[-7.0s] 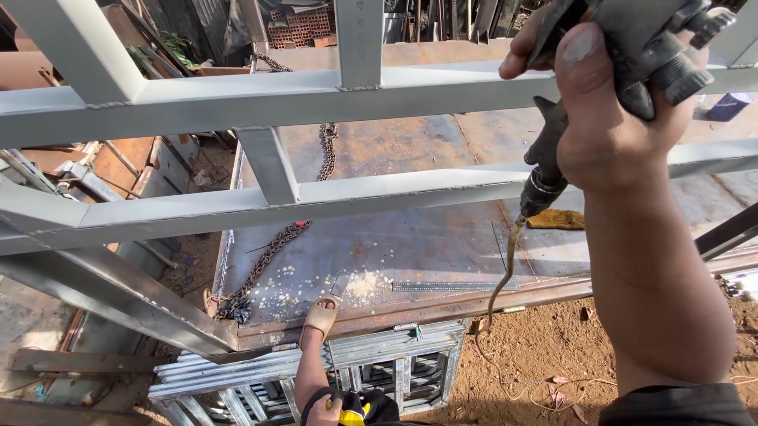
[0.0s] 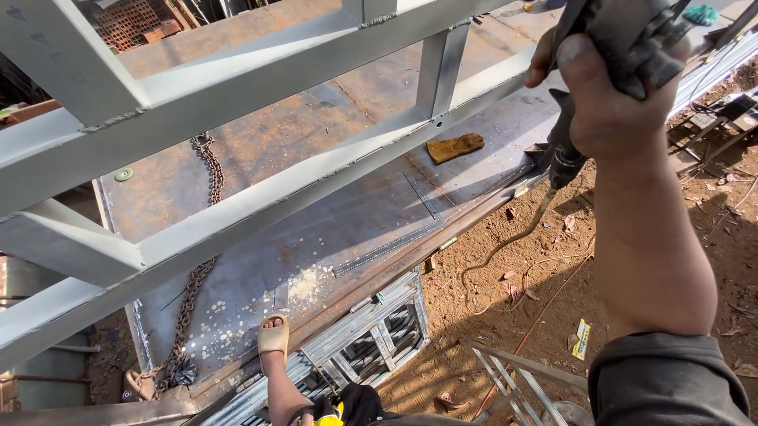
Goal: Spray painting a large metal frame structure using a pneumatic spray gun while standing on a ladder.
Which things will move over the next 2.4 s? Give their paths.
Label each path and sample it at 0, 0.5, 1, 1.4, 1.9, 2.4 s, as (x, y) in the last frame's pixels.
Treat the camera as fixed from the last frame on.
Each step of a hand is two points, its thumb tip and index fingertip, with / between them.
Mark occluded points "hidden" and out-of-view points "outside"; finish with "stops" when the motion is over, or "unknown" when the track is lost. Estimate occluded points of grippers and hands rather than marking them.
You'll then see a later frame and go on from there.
gray pneumatic spray gun with air hose: (616, 35) (475, 223) (517, 194) (523, 170) (551, 132) (514, 184)
right hand: (567, 44)/(565, 17) (464, 270)/(467, 229) (507, 241)/(510, 198) (516, 201)/(522, 166) (536, 149)/(539, 121) (506, 206)/(508, 179)

